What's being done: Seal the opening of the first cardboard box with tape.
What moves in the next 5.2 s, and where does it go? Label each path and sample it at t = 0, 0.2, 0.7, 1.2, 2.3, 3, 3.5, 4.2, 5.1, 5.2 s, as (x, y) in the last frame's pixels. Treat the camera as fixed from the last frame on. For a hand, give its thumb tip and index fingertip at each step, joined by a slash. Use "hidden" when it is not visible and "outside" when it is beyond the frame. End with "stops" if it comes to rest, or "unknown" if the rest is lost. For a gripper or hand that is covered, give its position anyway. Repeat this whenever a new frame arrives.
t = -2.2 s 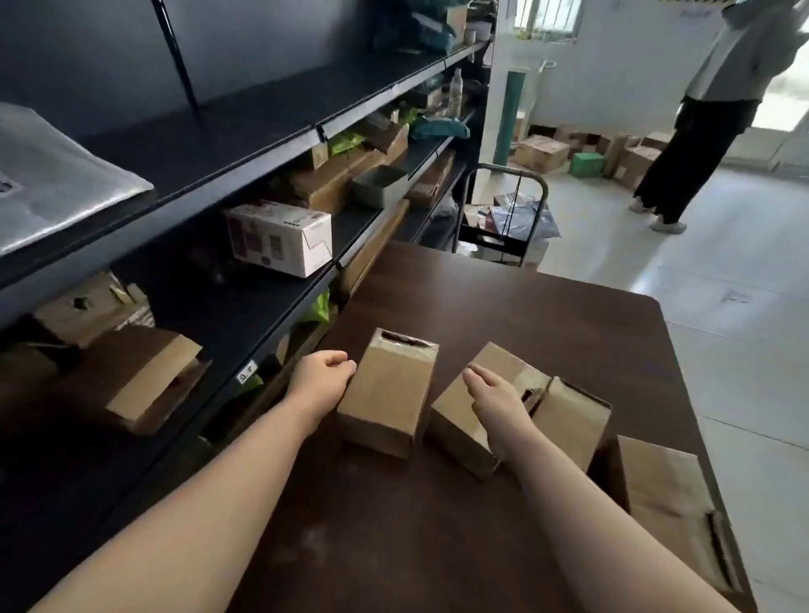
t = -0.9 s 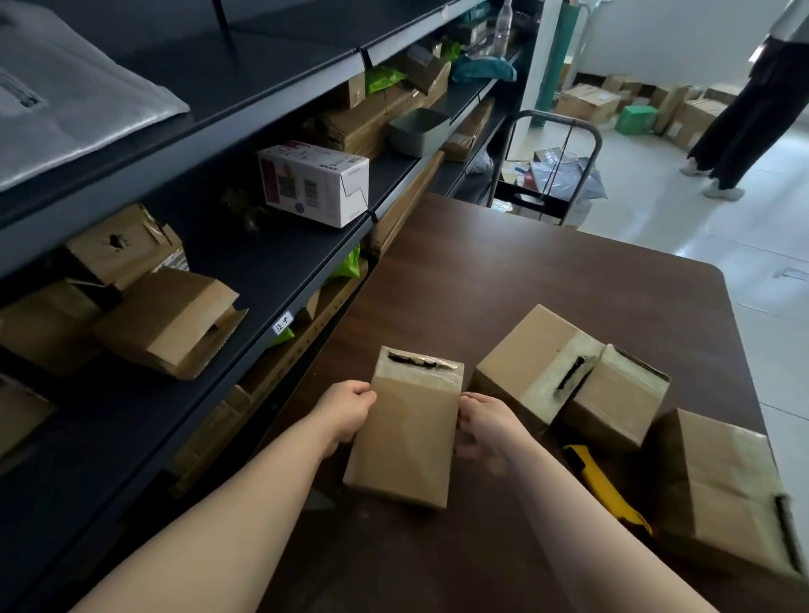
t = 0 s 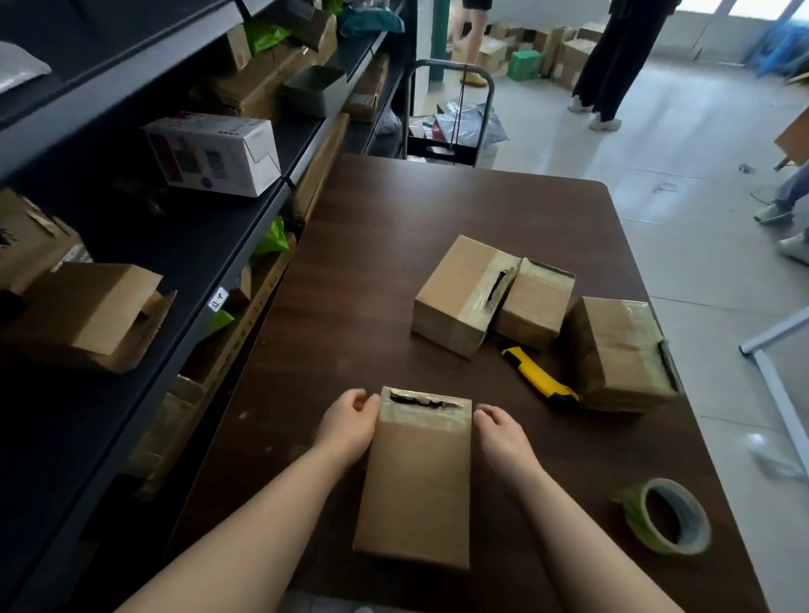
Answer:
roll of clear tape with green core: (666, 516) (666, 516) (666, 516) (666, 516) (666, 516) (666, 516) (663, 513) (645, 469) (518, 393) (507, 387)
left hand: (375, 394)/(367, 394) (387, 374)/(384, 371) (408, 393)/(404, 390) (413, 392)/(404, 390) (395, 395)/(407, 385) (458, 360)/(458, 342) (582, 447)/(586, 444) (621, 451)/(616, 444) (468, 370)/(480, 373) (459, 364)/(463, 366)
right hand: (478, 411)/(474, 407) (469, 386)/(459, 388) (436, 393)/(438, 398) (430, 402)/(436, 399) (450, 402)/(442, 396) (546, 420)/(550, 398) (645, 511)/(649, 491) (644, 468)/(622, 463) (521, 362)/(512, 375) (511, 355)/(503, 368)

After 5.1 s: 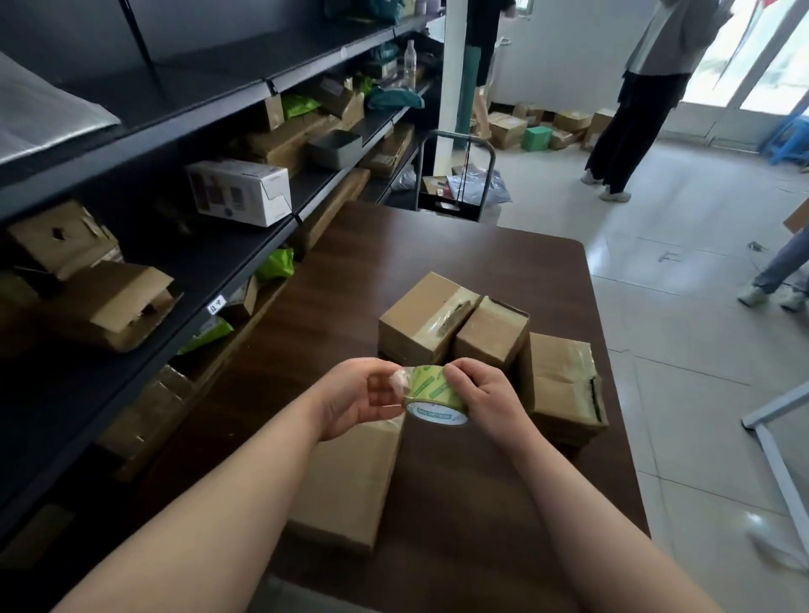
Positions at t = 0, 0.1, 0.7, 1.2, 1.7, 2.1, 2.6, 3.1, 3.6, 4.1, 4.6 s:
taped cardboard box with shipping label: (348, 480) (348, 480) (348, 480) (348, 480) (348, 480) (348, 480) (348, 480) (355, 468) (355, 464) (341, 455) (336, 446)
roll of clear tape with green core: (436, 394) (429, 389) (391, 402) (397, 395) (388, 374) (403, 389) (440, 428) (437, 434) (434, 436) (419, 447) (411, 456)
left hand: (400, 373)/(411, 377) (393, 367)/(398, 370) (370, 358)/(369, 353) (364, 331)/(365, 338) (343, 332)/(344, 339) (332, 344)/(330, 354) (333, 380)/(329, 389) (332, 389)/(330, 397) (333, 392)/(330, 397) (388, 406)/(329, 389) (336, 381)/(331, 383)
right hand: (444, 370)/(436, 381) (437, 363)/(429, 374) (398, 354)/(392, 377) (396, 352)/(390, 386) (382, 374)/(392, 376) (399, 376)/(414, 393) (420, 400)/(434, 418) (413, 403)/(430, 416) (412, 408)/(427, 419) (404, 415)/(419, 435) (400, 422)/(411, 446)

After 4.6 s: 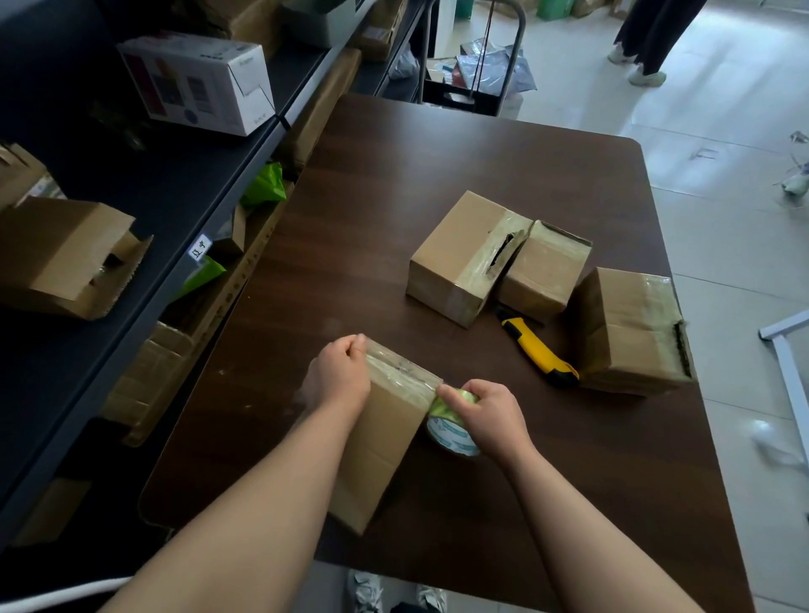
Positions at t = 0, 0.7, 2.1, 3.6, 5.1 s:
taped cardboard box with shipping label: (370, 430) (350, 421) (453, 430) (453, 430) (352, 369)
roll of clear tape with green core: (455, 423) (457, 443) (438, 437) (407, 449) (368, 478)
yellow and black utility knife: (538, 349) (538, 349) (514, 358) hidden hidden
left hand: (354, 335)/(347, 335) (374, 355)/(348, 318) (428, 417)/(399, 401) (408, 402)/(402, 411) (329, 378)/(314, 340)
right hand: (438, 383)/(452, 409) (459, 419)/(462, 444) (526, 377)/(515, 344) (450, 381)/(429, 349) (415, 355)/(397, 337)

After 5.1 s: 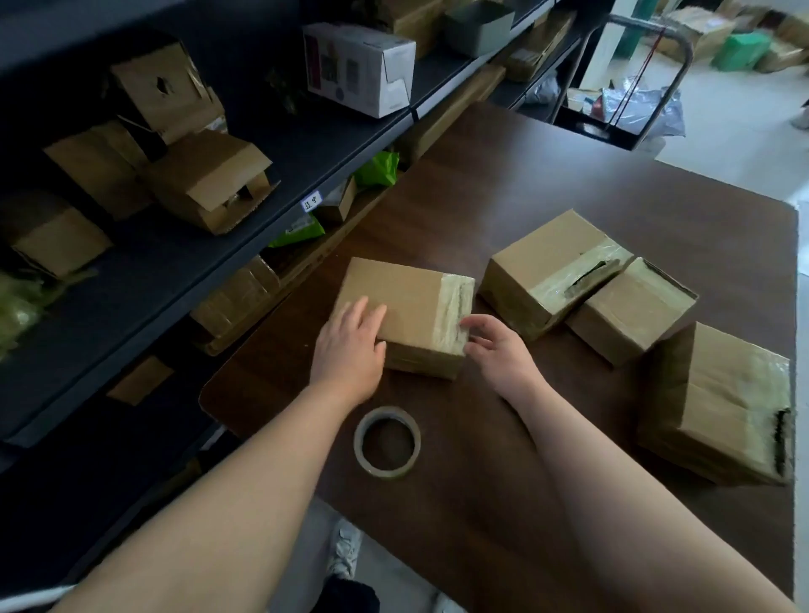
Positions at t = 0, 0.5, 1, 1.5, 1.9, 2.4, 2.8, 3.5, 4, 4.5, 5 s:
taped cardboard box with shipping label: (404, 316) (369, 279) (389, 309) (389, 318) (383, 312) (379, 323) stops
roll of clear tape with green core: (387, 442) (387, 442) (387, 442) (387, 442) (387, 442) (427, 433) (457, 421) (476, 374) (488, 350) (481, 315) (444, 279)
left hand: (382, 338)/(380, 300) (390, 295)/(365, 249) (424, 267)/(400, 260) (401, 254)/(391, 248) (396, 274)/(398, 260) (419, 340)/(425, 333) (440, 406)/(454, 365) (452, 347)/(446, 370) (452, 307)/(452, 319) (449, 298)/(447, 299) (416, 235)/(413, 239)
right hand: (467, 346)/(455, 322) (456, 294)/(452, 294) (440, 278)/(455, 273) (465, 285)/(481, 288) (421, 403)/(451, 412) (453, 417)/(456, 418) (465, 399)/(482, 380) (461, 392)/(486, 343) (468, 365)/(493, 321) (462, 340)/(482, 292) (439, 273)/(457, 287)

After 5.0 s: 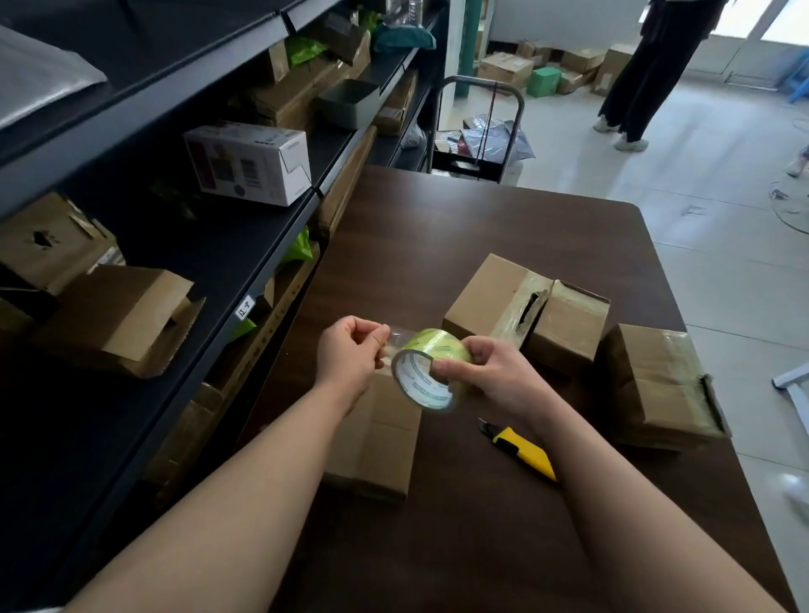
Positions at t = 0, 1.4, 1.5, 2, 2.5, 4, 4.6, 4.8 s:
taped cardboard box with shipping label: (377, 430) (372, 421) (377, 425) (379, 418) (359, 420) (346, 401) (341, 395) (352, 391)
roll of clear tape with green core: (431, 369) (460, 389) (460, 391) (450, 404) (446, 412) (429, 386) (420, 386) (435, 368)
left hand: (382, 328)/(380, 332) (342, 342)/(340, 339) (345, 349)/(340, 333) (367, 348)/(349, 326) (425, 421)/(373, 341) (343, 362)/(332, 337) (383, 388)/(328, 319) (388, 374)/(333, 316)
right hand: (428, 369)/(442, 371) (439, 362)/(453, 376) (438, 367)/(452, 381) (433, 376)/(444, 393) (434, 379)/(450, 407) (421, 355)/(437, 381) (417, 353)/(428, 378) (427, 334)/(442, 359)

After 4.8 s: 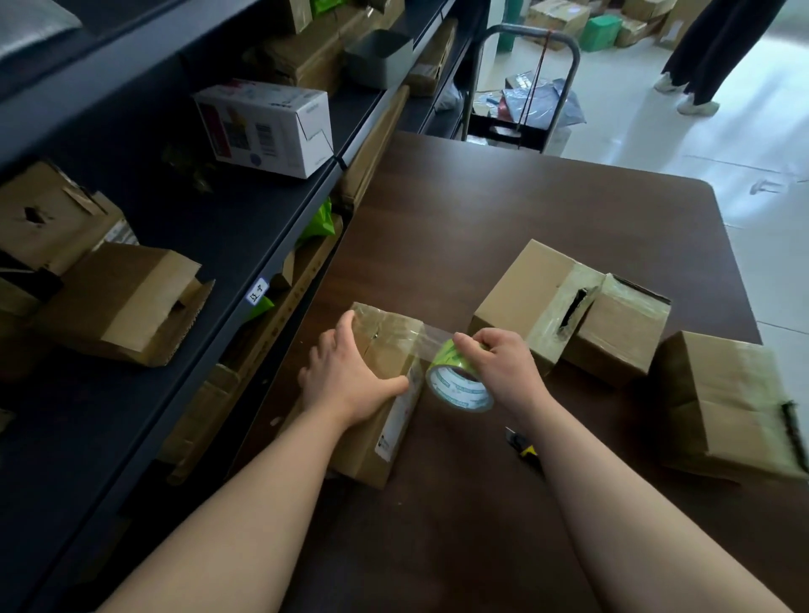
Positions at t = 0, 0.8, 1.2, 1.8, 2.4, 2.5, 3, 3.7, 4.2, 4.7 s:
taped cardboard box with shipping label: (367, 394) (394, 413) (382, 407) (367, 406) (350, 409) (350, 410) (408, 416) (382, 405) (358, 397) (355, 391)
roll of clear tape with green core: (460, 377) (492, 388) (498, 405) (467, 402) (443, 403) (442, 404) (492, 387) (484, 401) (453, 392) (445, 391)
left hand: (407, 379)/(348, 309) (405, 373)/(360, 329) (373, 365)/(350, 333) (355, 368)/(343, 341) (421, 409)/(356, 331) (414, 415)/(357, 331) (430, 390)/(393, 333) (380, 373)/(367, 332) (356, 363)/(347, 327) (401, 383)/(342, 310)
right hand: (454, 335)/(469, 365) (478, 340)/(498, 372) (481, 364)/(498, 394) (451, 364)/(467, 392) (439, 366)/(447, 390) (438, 367)/(449, 396) (488, 349)/(504, 375) (471, 366)/(488, 391) (443, 355)/(460, 386) (439, 354)/(458, 386)

